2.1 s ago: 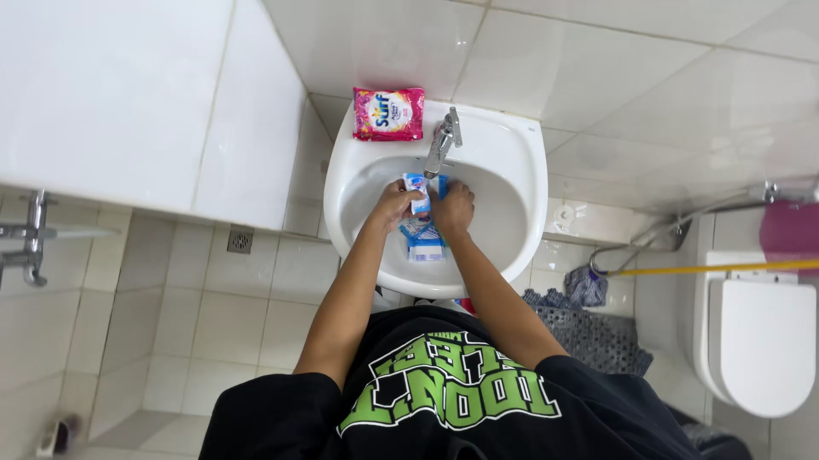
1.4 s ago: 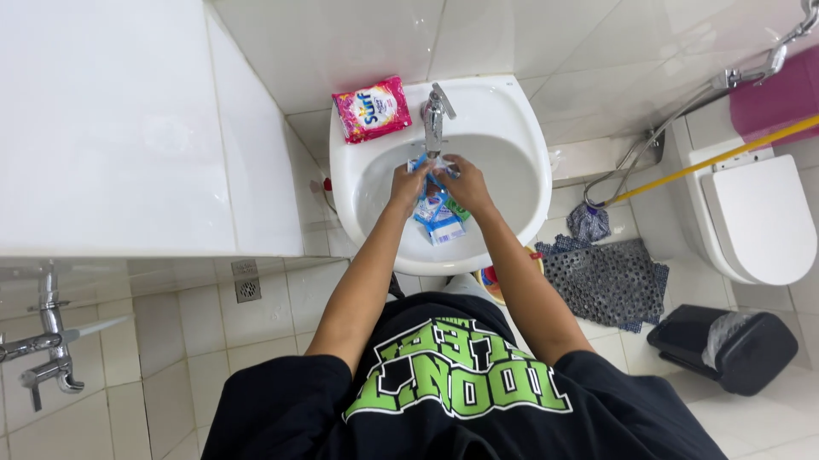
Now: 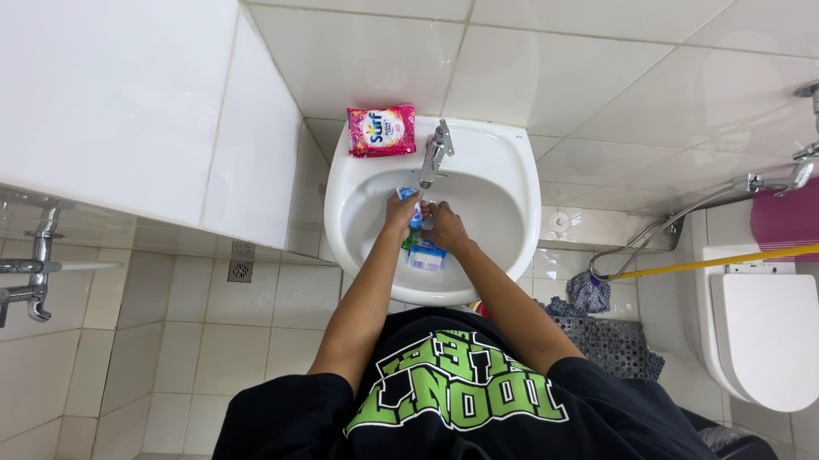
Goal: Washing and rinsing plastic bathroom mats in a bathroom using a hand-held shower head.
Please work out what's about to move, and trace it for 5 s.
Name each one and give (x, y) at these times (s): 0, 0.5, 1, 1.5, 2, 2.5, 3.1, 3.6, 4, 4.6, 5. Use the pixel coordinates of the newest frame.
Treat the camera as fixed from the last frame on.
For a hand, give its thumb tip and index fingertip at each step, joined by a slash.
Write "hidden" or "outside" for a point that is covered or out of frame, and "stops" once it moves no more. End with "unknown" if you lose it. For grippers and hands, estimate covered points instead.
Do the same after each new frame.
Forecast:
bunch of blue and white soap sachets: (409, 204) (422, 206) (426, 200) (429, 196) (426, 199) (432, 220) (423, 201) (420, 202) (420, 194) (407, 191) (421, 205)
blue and white soap sachet: (426, 258) (426, 258) (426, 258) (426, 258) (426, 258) (426, 258) (426, 258) (423, 253) (430, 204) (429, 195) (421, 207)
left hand: (420, 193)/(419, 193) (433, 195)/(427, 195) (428, 189)/(431, 185) (414, 175)/(430, 175) (425, 188)/(429, 175) (436, 186)/(452, 210) (437, 195)/(437, 190) (430, 198)/(429, 189) (432, 189)/(431, 183) (419, 187)/(414, 180) (425, 187)/(434, 189)
right hand: (421, 234)/(426, 208) (438, 190)/(438, 185) (426, 219)/(430, 222) (451, 194)/(450, 198) (455, 197)/(449, 195) (447, 217)/(440, 204) (440, 198)/(439, 200) (417, 241)/(427, 232) (444, 178)/(430, 184) (437, 198)/(436, 191) (427, 196)/(430, 183)

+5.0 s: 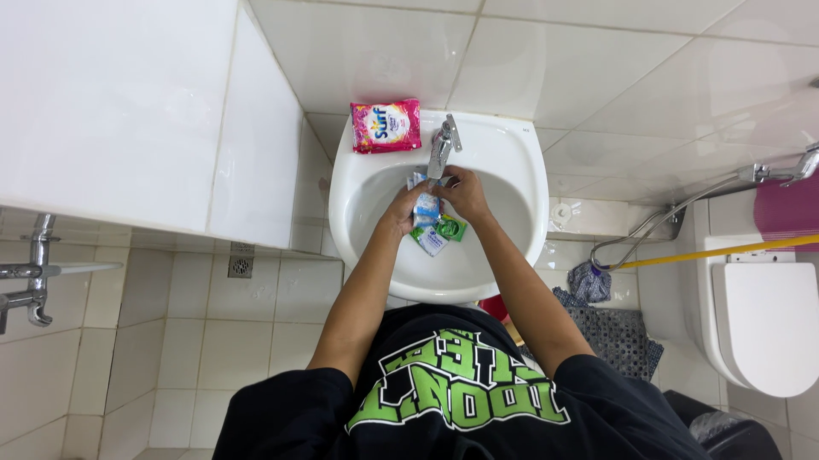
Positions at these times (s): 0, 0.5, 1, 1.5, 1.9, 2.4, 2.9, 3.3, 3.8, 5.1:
bunch of blue and white soap sachets: (425, 202) (420, 192) (413, 194) (410, 192) (406, 195) (407, 192) (411, 193) (402, 188) (401, 206) (327, 295)
green shampoo sachet: (450, 229) (447, 234) (434, 200) (434, 198) (429, 188) (426, 193) (420, 189) (409, 195) (413, 213) (313, 309)
green and white shampoo sachet: (429, 238) (429, 238) (429, 238) (429, 238) (420, 241) (436, 255) (413, 227) (348, 232) (351, 218) outside
left hand: (429, 184)/(438, 185) (436, 195)/(432, 181) (428, 191)/(423, 179) (424, 190)/(421, 177) (416, 190)/(412, 176) (415, 188)/(411, 172) (427, 192)/(421, 177) (418, 196)/(412, 179) (422, 202)/(414, 185) (300, 283)/(317, 260)
right hand: (431, 192)/(434, 180) (450, 241)/(457, 225) (432, 187)/(433, 185) (451, 172)/(436, 187) (426, 261)/(443, 237) (437, 261)/(440, 245) (427, 205)/(442, 213) (440, 152)/(441, 155) (440, 205)/(441, 202) (368, 254)/(361, 242)

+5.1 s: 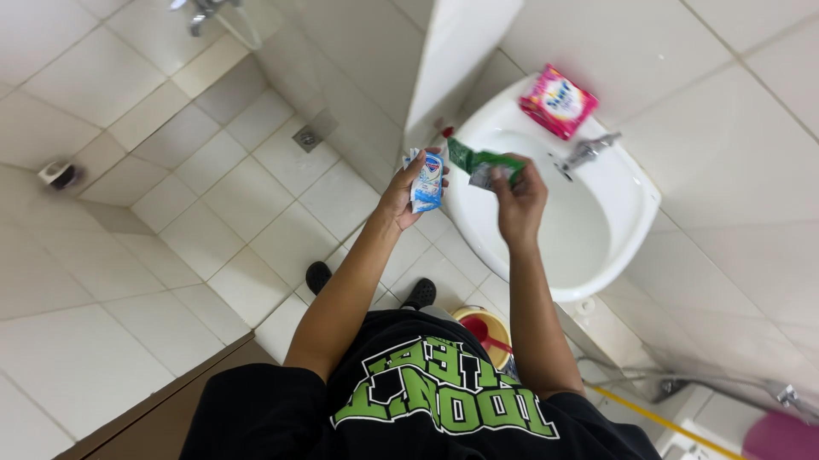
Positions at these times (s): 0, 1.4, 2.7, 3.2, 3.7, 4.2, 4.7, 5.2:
bunch of blue and white soap sachets: (426, 181) (29, 52) outside outside outside outside outside outside
green shampoo sachet: (463, 156) (11, 17) outside outside hidden hidden hidden hidden
green and white shampoo sachet: (494, 170) (27, 34) outside outside outside outside outside outside
left hand: (421, 152)/(440, 151) (28, 33)/(20, 11) outside outside outside outside outside outside
right hand: (495, 172)/(499, 158) (37, 44)/(34, 22) outside outside outside outside outside outside

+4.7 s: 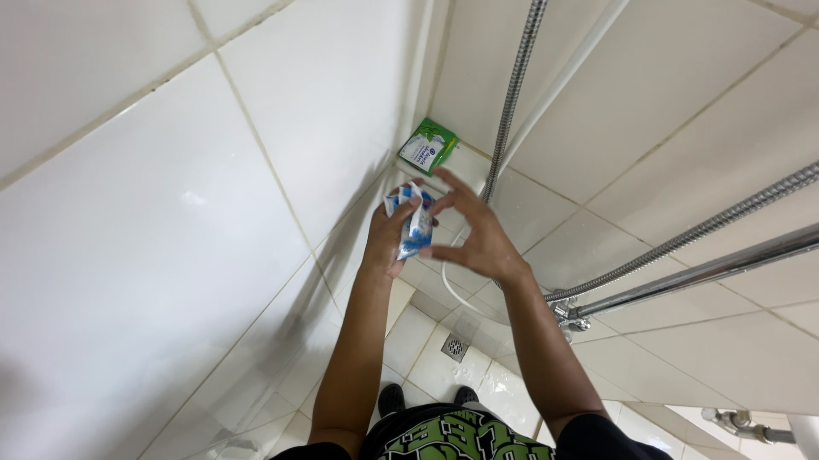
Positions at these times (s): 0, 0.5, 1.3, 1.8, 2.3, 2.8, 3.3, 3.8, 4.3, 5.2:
bunch of blue and white soap sachets: (412, 220) (417, 215) (429, 221) (415, 228) (436, 229) (426, 227) (418, 223) (438, 197) (448, 166) (452, 155)
left hand: (413, 199)/(416, 183) (410, 182)/(427, 177) (421, 181)/(443, 189) (403, 188)/(422, 193) (414, 182)/(446, 189) (408, 189)/(440, 200) (394, 185)/(430, 194) (401, 168)/(442, 173) (466, 190)/(435, 146) (514, 298)/(508, 272)
right hand: (421, 249)/(433, 213) (445, 197)/(460, 162) (440, 212)/(460, 190) (441, 180)/(465, 161) (434, 261)/(433, 213) (448, 178)/(470, 149) (442, 208)/(456, 175) (431, 224)/(443, 188) (449, 163)/(471, 154) (521, 329)/(537, 311)

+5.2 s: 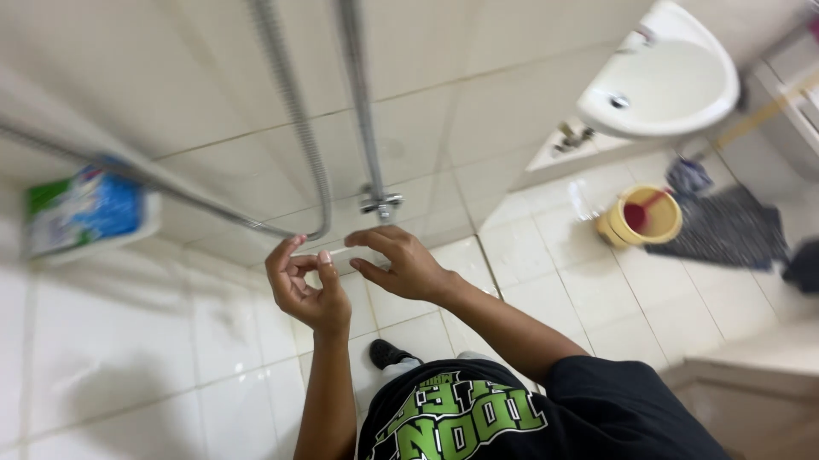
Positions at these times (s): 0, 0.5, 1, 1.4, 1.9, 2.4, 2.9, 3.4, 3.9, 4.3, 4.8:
mop with yellow handle: (736, 129) (736, 129) (736, 129) (736, 129) (736, 129) (736, 129) (736, 129) (736, 129) (736, 129) (809, 62) outside
left hand: (323, 254)/(295, 243) (522, 269)/(518, 257) (600, 239)/(597, 228) (685, 195)/(680, 186) (732, 181)/(723, 173) (786, 152)/(777, 147) (788, 124)/(781, 119) (788, 110)/(778, 106) outside/(808, 87) outside/(816, 85) outside/(807, 89)
right hand: (354, 267)/(348, 242) (585, 288)/(585, 278) (663, 268)/(663, 265) (727, 270)/(730, 269) (818, 257)/(818, 258) (785, 198)/(783, 199) (794, 203)/(791, 208) (790, 170)/(785, 175) outside outside outside

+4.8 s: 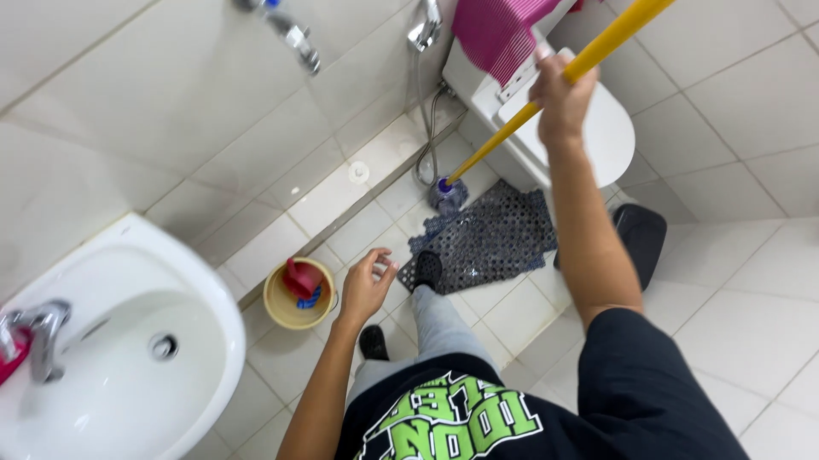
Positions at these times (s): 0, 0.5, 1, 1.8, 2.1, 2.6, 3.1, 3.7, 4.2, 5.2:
mop with yellow handle: (537, 105) (349, 455) outside outside outside outside outside stops
chrome hand-held sprayer: (427, 26) (427, 26) (427, 26) (427, 26) hidden hidden hidden hidden (431, 15) (488, 273)
left hand: (398, 264)/(390, 253) (348, 364)/(342, 350) (349, 366)/(307, 349) (96, 417)/(99, 414) (76, 388)/(63, 392) (106, 428)/(121, 410) (344, 307)/(352, 317) (431, 156)/(416, 157) (453, 23)/(428, 6) (506, 282)/(485, 274)
right hand: (544, 52)/(565, 55) (484, 226)/(510, 270) outside outside/(174, 456) (268, 442)/(271, 417) (338, 430)/(341, 411) (421, 365)/(422, 352) (517, 331)/(516, 326) (480, 335)/(481, 335) (473, 286)/(483, 274)

